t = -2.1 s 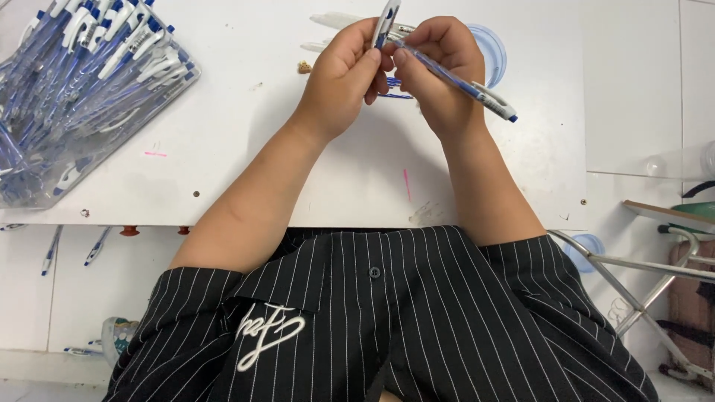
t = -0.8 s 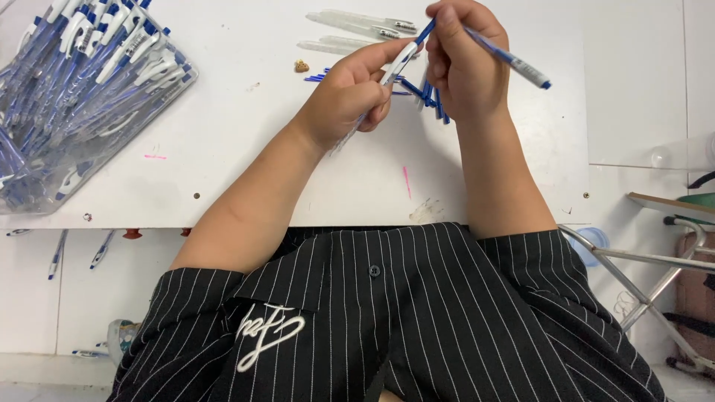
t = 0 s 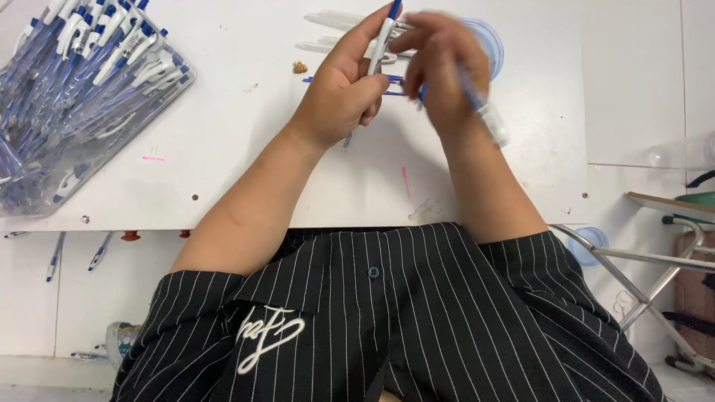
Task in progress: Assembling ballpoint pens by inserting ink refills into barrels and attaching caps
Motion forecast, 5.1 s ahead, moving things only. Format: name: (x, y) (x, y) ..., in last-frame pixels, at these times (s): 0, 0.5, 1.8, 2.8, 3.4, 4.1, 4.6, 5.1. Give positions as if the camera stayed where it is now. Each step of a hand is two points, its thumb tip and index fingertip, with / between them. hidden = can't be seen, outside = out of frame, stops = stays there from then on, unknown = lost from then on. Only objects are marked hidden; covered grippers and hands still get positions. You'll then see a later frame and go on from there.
blue and white ballpoint pen: (474, 98) (550, 35) (406, 114) (538, 68) (417, 96) (539, 49) (476, 70) (478, 72)
clear pen barrel with white clip: (371, 74) (380, 81) (379, 55) (371, 50) (408, 13) (415, 30) (371, 45) (362, 50)
blue pen plunger: (394, 10) (486, 26) hidden hidden hidden hidden hidden hidden
thin blue ink refill: hidden hidden hidden (478, 42) (389, 91) (379, 111) stops
left hand: (381, 77)/(394, 5) (379, 91)/(417, 48) (332, 60)/(349, 81) (346, 51)/(361, 32) (388, 16)/(385, 20) (381, 40)/(393, 44) (341, 53)/(348, 47) (118, 49)/(94, 42)
right hand: (421, 41)/(397, 24) outside/(494, 13) (388, 85)/(407, 90) (495, 65)/(495, 56) (412, 82)/(411, 69) (522, 32)/(526, 29) (459, 47)/(463, 31) (461, 48)/(462, 33)

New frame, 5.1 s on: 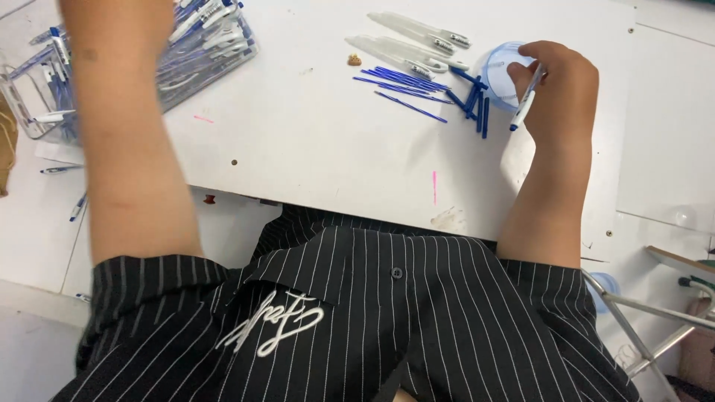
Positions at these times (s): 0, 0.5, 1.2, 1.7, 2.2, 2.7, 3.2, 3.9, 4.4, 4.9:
blue and white ballpoint pen: (530, 94) (527, 96) (508, 101) (524, 94) (534, 97) (559, 81) (487, 121) (510, 91) (495, 103) (515, 105)
clear pen barrel with white clip: hidden hidden (449, 57) (455, 86) (437, 110) (425, 102) (426, 87) (424, 113) (452, 82) (486, 67)
blue pen plunger: hidden hidden hidden (483, 32) (479, 37) (475, 41) (457, 31) (490, 70) hidden hidden
left hand: (200, 18)/(181, 8) (148, 6)/(140, 5) (439, 69)/(458, 59) (449, 98)/(451, 76) (452, 111)/(480, 68) (444, 96)/(468, 44) (440, 86)/(453, 28) (448, 83)/(470, 73) (412, 43)/(410, 44) (428, 51)/(419, 58)
right hand: (516, 69)/(520, 55) (514, 71)/(517, 54) (457, 66)/(461, 59) (479, 55)/(479, 52) (482, 57)/(467, 59) (546, 42)/(491, 29) (449, 86)/(435, 61) (487, 66)/(493, 57) (441, 87)/(456, 53) (469, 68)/(460, 59)

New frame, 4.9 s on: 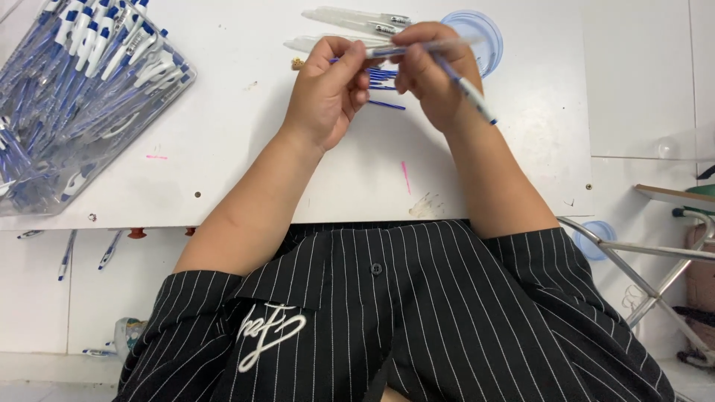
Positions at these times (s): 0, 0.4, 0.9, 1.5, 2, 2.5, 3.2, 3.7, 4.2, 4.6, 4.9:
blue and white ballpoint pen: (458, 82) (495, 58) (536, 48) (505, 46) (378, 139) (393, 115) (421, 109) (450, 86) (479, 64) (477, 63) (509, 49)
clear pen barrel with white clip: (419, 48) (447, 30) (493, 15) (485, 32) (432, 72) (382, 109) stops
clear pen barrel with white clip: hidden hidden hidden hidden hidden hidden hidden (374, 57) (375, 83) (375, 103) (368, 105)
blue pen plunger: hidden hidden hidden hidden hidden hidden hidden hidden (400, 25) (410, 53) (414, 33)
thin blue ink refill: (349, 57) (370, 66) (382, 49) (361, 71) hidden hidden hidden hidden hidden hidden hidden
left hand: (358, 43)/(352, 51) (377, 60)/(382, 71) (366, 54)/(368, 57) (354, 79)/(349, 69) (348, 82)/(341, 62) (53, 18)/outside unknown
right hand: (403, 53)/(393, 44) (462, 3)/(435, 28) outside/(487, 9) (502, 29)/(503, 52) (348, 128)/(353, 111) (377, 94)/(373, 82) (371, 85)/(364, 62) (397, 57)/(404, 47) (425, 38)/(410, 32) (413, 37)/(404, 50) (466, 8)/(433, 11)

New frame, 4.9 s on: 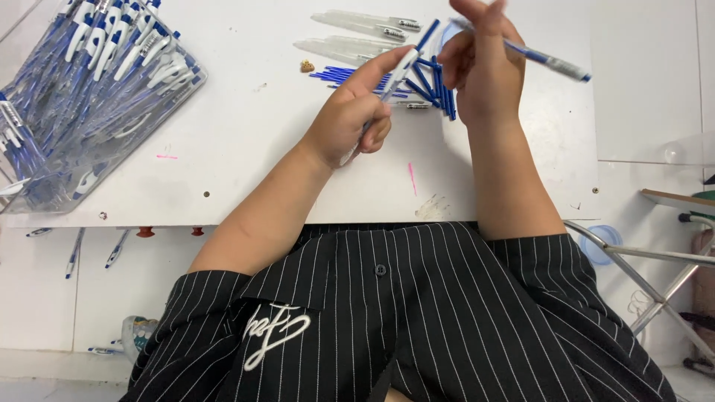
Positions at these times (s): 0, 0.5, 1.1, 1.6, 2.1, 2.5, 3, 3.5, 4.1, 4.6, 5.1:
blue and white ballpoint pen: (521, 50) (433, 115) (531, 58) (439, 80) (385, 140) (490, 73) (498, 75) (549, 52) (558, 43) (527, 39) (432, 116)
clear pen barrel with white clip: (380, 105) (383, 91) (396, 105) (366, 87) (342, 93) (439, 34) (440, 49) (481, 25) (499, 69) (509, 64) (454, 87)
blue pen plunger: (427, 35) (408, 23) (470, 30) hidden hidden hidden hidden hidden hidden hidden hidden
thin blue ink refill: hidden hidden hidden hidden hidden hidden hidden (411, 77) (419, 61) (391, 59) (354, 74)
left hand: (382, 115)/(414, 54) (382, 109)/(398, 40) (390, 126)/(426, 56) (374, 95)/(380, 30) (344, 68)/(338, 30) (373, 63)/(374, 69) (396, 98)/(404, 91) (394, 94)/(393, 96) (381, 83)/(382, 86) (362, 69)/(364, 70) (336, 77)/(333, 57)
right hand: (479, 10)/(445, 13) (401, 69)/(383, 52) (482, 7)/(469, 26) (415, 66)/(424, 33) (354, 127)/(344, 114) (452, 24)/(443, 23) (462, 24)/(452, 14) outside/(506, 3) outside/(504, 10) (495, 11)/(506, 37) (402, 85)/(405, 58)

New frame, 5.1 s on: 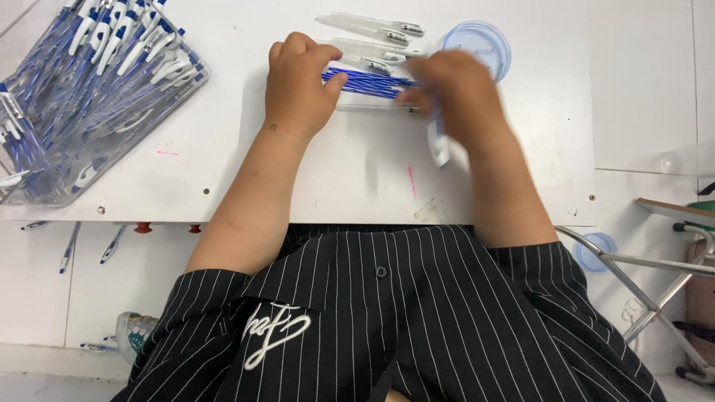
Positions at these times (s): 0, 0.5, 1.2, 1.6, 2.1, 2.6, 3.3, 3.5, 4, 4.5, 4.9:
blue and white ballpoint pen: (436, 117) (410, 121) (427, 117) (463, 95) (470, 82) (477, 61) (465, 84) (465, 86) (447, 106) (482, 76) (485, 75)
clear pen barrel with white clip: (471, 84) (414, 106) stops
clear pen barrel with white clip: hidden hidden hidden (385, 66) (389, 74) (390, 92) (385, 88) (384, 93) (374, 93) (386, 120) (370, 108)
blue pen plunger: hidden hidden hidden (404, 2) (404, 17) (408, 30) (397, 26) (397, 31) (386, 32) (421, 66) (407, 35)
left hand: (342, 76)/(339, 57) (245, 35)/outside (94, 5)/(103, 8) (375, 47)/(400, 44) (382, 65)/(401, 44) (398, 85)/(416, 60) (395, 92)/(402, 42) (391, 99)/(401, 48) (383, 96)/(387, 34) (398, 120)/(420, 61) (380, 109)/(412, 54)
right hand: (407, 86)/(411, 60) (377, 116)/(381, 77) (383, 96)/(380, 72) (406, 69)/(409, 55) (397, 71)/(401, 63) (405, 58)/(415, 73) (411, 72)/(400, 69) (409, 79)/(399, 74) (400, 85)/(388, 85) (427, 48)/(421, 56) (470, 33)/(413, 33)

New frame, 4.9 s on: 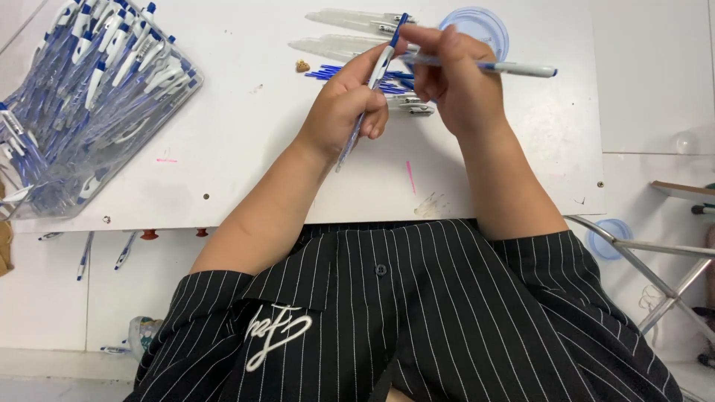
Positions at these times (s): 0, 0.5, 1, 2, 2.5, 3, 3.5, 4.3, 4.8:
blue and white ballpoint pen: (483, 66) (461, 106) (526, 54) (489, 71) (538, 49) (578, 49) (530, 48) (458, 102) (390, 125)
clear pen barrel with white clip: (365, 106) (368, 108) (384, 125) (447, 41) (467, 35) (522, 18) (453, 48) hidden hidden
blue pen plunger: (399, 29) (389, 21) (459, 30) hidden hidden hidden hidden hidden hidden
thin blue ink refill: hidden hidden hidden hidden (410, 73) (420, 53) (412, 53) (365, 74) hidden
left hand: (375, 107)/(406, 48) (378, 110)/(393, 29) (393, 129)/(430, 67) (379, 63)/(383, 78) (397, 89)/(401, 99) (378, 78)/(383, 86) (376, 74)/(382, 82) (342, 76)/(342, 63) (188, 27)/(171, 14)
right hand: (464, 23)/(406, 26) (410, 68)/(390, 42) (475, 10)/(460, 23) (452, 30)/(430, 37) outside/(479, 14) outside/(532, 7) (458, 19)/(457, 33) (406, 74)/(441, 85) (361, 114)/(389, 102)

